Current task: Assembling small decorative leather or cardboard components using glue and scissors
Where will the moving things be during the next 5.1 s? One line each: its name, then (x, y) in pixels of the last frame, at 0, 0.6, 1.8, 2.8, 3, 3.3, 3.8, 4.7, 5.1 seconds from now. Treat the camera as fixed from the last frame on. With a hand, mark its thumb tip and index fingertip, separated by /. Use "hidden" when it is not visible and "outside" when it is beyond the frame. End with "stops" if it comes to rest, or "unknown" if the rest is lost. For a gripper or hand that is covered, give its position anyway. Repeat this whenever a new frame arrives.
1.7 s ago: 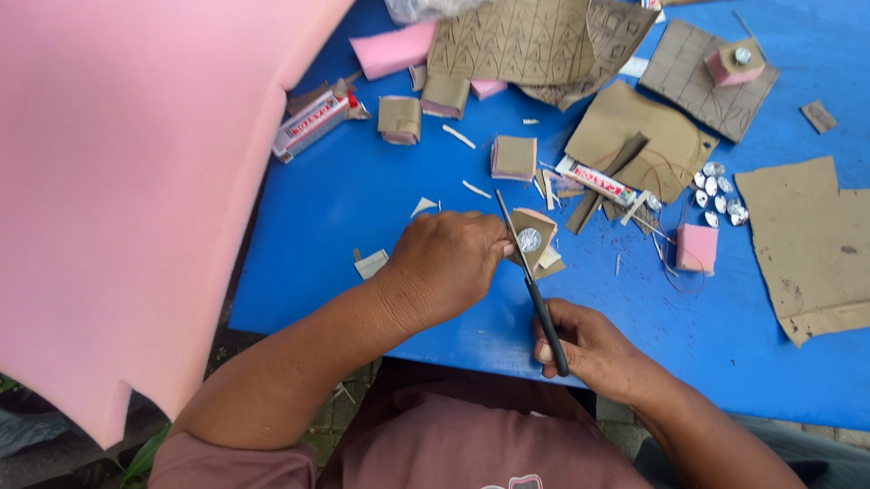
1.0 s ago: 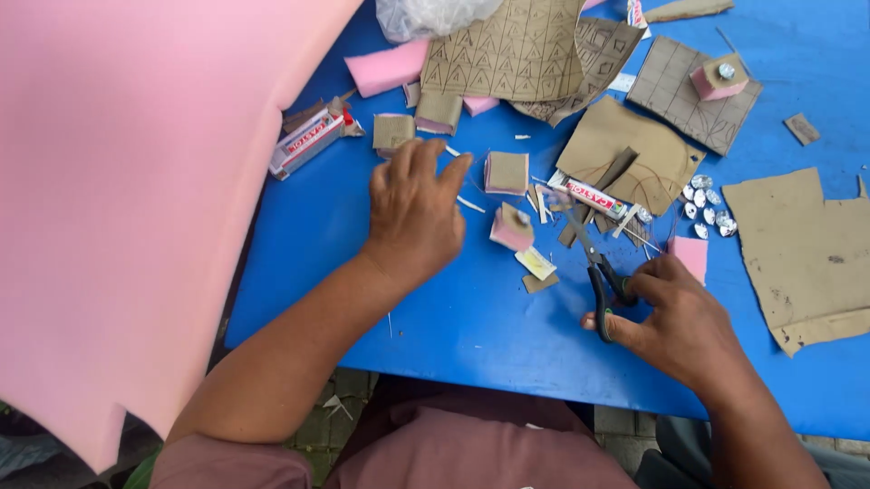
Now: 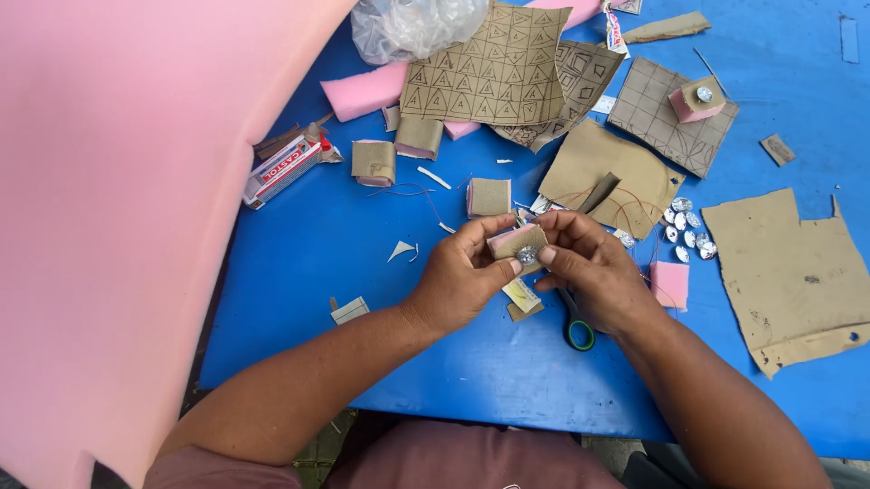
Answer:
leather-covered foam block with rhinestone: (519, 249) (517, 247) (751, 114) (719, 121) (731, 123) (560, 228) (525, 245) (521, 243) (624, 180)
left hand: (522, 262)/(518, 216) (523, 257)/(523, 228) (506, 253)/(512, 234) (507, 255)/(515, 245) (505, 254)/(515, 243) (515, 248)/(518, 220) (517, 256)/(516, 223) (515, 251)/(512, 233) (504, 244)/(510, 228)
right hand: (538, 250)/(533, 221) (526, 241)/(522, 236) (768, 110)/(774, 108) (721, 133)/(761, 108) (701, 130)/(755, 99) (565, 260)/(569, 198) (538, 252)/(537, 237) (513, 270)/(525, 226) (612, 199)/(619, 169)

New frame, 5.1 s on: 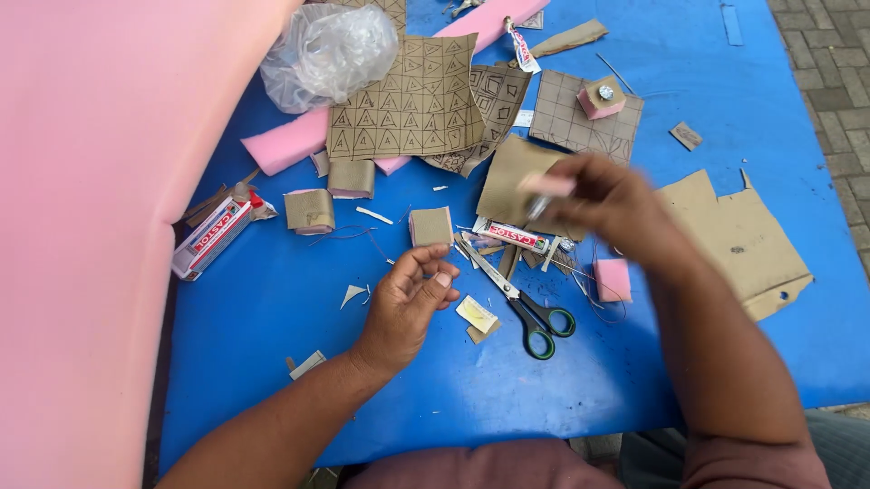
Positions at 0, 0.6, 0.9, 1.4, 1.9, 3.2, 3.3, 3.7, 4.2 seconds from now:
leather-covered foam block with rhinestone: (545, 194) (614, 125) stops
plain leather-covered foam block: (431, 227) (431, 227) (431, 227) (431, 227) (431, 227) (463, 374) (452, 379) stops
long needle with red thread: (574, 270) (574, 270) (574, 270) (574, 270) (574, 270) (574, 270) (574, 270) (569, 259) (609, 206)
left hand: (447, 273)/(453, 254) (449, 279)/(459, 267) (444, 275)/(455, 264) (417, 250)/(438, 270) (330, 193)/(336, 186) (472, 420)/(492, 348) (482, 377)/(490, 325) (468, 312)/(476, 288) (448, 270)/(455, 244)
right hand: (539, 212)/(541, 182) (630, 103)/(632, 102) (632, 114)/(639, 96) (455, 328)/(452, 325) (472, 299)/(468, 296) (600, 247)/(597, 246) (588, 257)/(589, 259) (599, 262)/(593, 273) (614, 200)/(621, 191)

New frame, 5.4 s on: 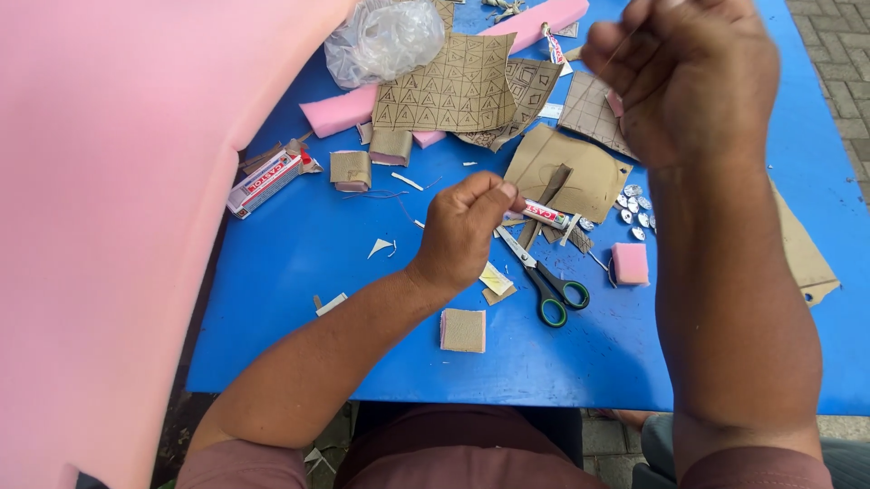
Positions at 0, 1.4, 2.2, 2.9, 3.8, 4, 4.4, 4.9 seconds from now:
plain leather-covered foam block: (462, 330) (462, 330) (462, 330) (487, 255) (498, 255) (483, 258) stops
long needle with red thread: (625, 41) hidden hidden (493, 246) (527, 241) (523, 239) (514, 237) (504, 235)
silver rhinestone button: hidden hidden (519, 168) (448, 201) (491, 249) (484, 249) (462, 235) hidden
left hand: (509, 188)/(526, 208) (638, 175)/(680, 108) (531, 172)/(538, 171) (438, 200)/(452, 185) (492, 261)/(507, 227) (472, 249)/(486, 215) (463, 238)/(467, 228) (461, 252)/(466, 230)

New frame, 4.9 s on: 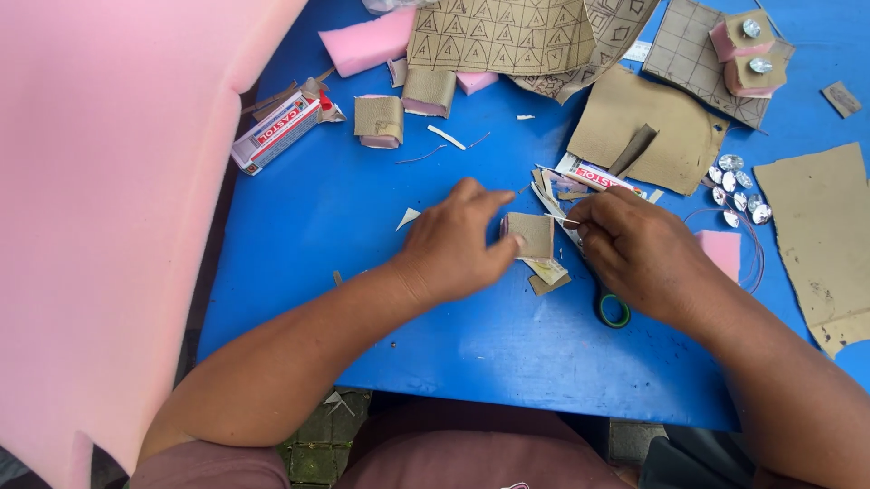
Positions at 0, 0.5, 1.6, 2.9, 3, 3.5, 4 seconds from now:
long needle with red thread: (561, 219) (554, 223) (551, 223) (536, 237) (541, 239) (542, 242) (547, 246)
left hand: (502, 232)/(509, 203) (495, 226)/(501, 185) (502, 187)/(509, 189) (507, 220)/(522, 216) (512, 214)/(524, 216) (513, 225)/(526, 223) (520, 227)/(535, 225)
right hand: (587, 229)/(571, 222) (577, 217)/(562, 216) (566, 245)/(551, 221) (564, 268)/(558, 249) stops

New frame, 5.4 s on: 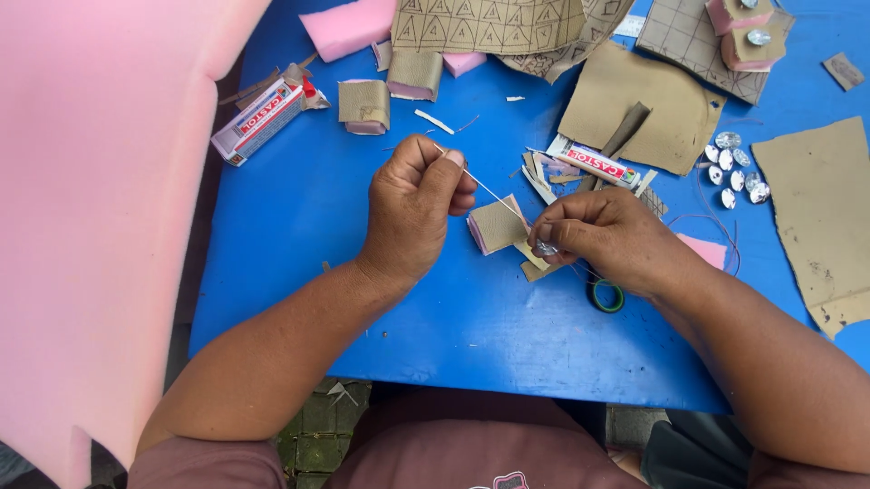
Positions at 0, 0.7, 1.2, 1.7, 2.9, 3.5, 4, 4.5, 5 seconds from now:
plain leather-covered foam block: (498, 224) (497, 224) (489, 179) (496, 164) (506, 162) (477, 187) (496, 183) stops
long needle with red thread: (478, 182) (567, 194) (554, 188) (544, 151) (524, 191) (599, 172) outside hidden hidden
silver rhinestone button: (545, 247) (555, 230) (557, 233) (557, 233) (557, 233) (557, 233) (625, 243) (639, 227) (548, 199)
small pink foam block: (704, 253) (704, 253) (704, 253) (704, 253) (704, 253) (704, 253) (704, 253) (662, 212) (634, 205)
left hand: (453, 149)/(455, 171) (502, 212)/(484, 188) (493, 186)/(487, 157) (497, 181)/(487, 138) (496, 177)/(499, 167) (468, 185)/(480, 168) (618, 252)/(623, 230) (638, 213)/(652, 216) (515, 135)/(520, 143)
right hand: (539, 231)/(529, 242) (569, 191)/(556, 174) (567, 196)/(553, 193) (565, 178)/(553, 172) (548, 198)/(532, 190) (615, 157)/(614, 147) (843, 82)/(847, 66) outside outside

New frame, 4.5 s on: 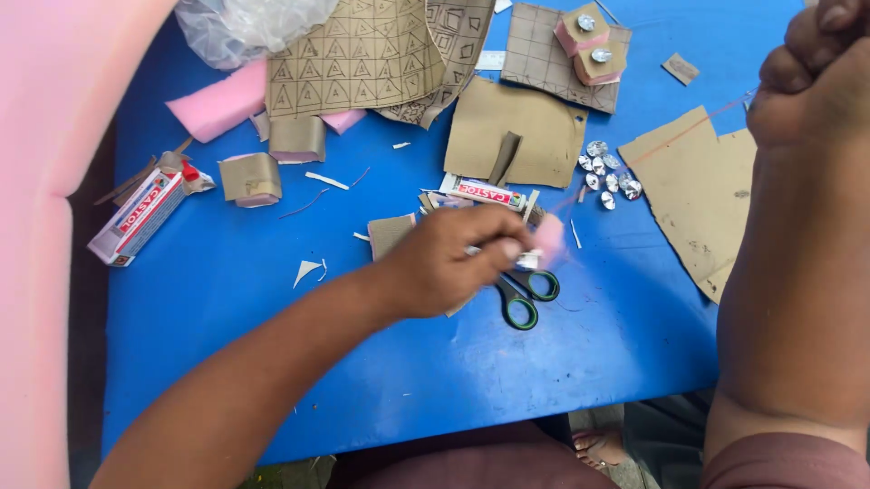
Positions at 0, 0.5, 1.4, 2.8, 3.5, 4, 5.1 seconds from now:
plain leather-covered foam block: (390, 235) (390, 235) hidden (401, 264) (361, 261) stops
silver rhinestone button: (527, 259) (445, 247) (525, 263) (526, 255) (431, 247) (372, 233) (476, 219)
small pink foam block: (548, 239) (521, 239) (514, 237) hidden (549, 250) stops
Castol glue tube: (484, 193) (484, 193) (484, 193) (484, 193) (484, 193) (484, 193) (547, 154)
left hand: (519, 251)/(533, 250) (400, 195)/(408, 200) (476, 214)/(484, 214) (420, 255)/(418, 232) (404, 280)/(402, 223) (373, 237)/(392, 215) (469, 235)/(461, 234)
right hand: (838, 1)/(848, 25) (753, 84)/(746, 74) (741, 78)/(738, 85) (533, 256)/(529, 251) (443, 252)/(443, 237) (529, 202)/(526, 182) (533, 186)/(525, 162)

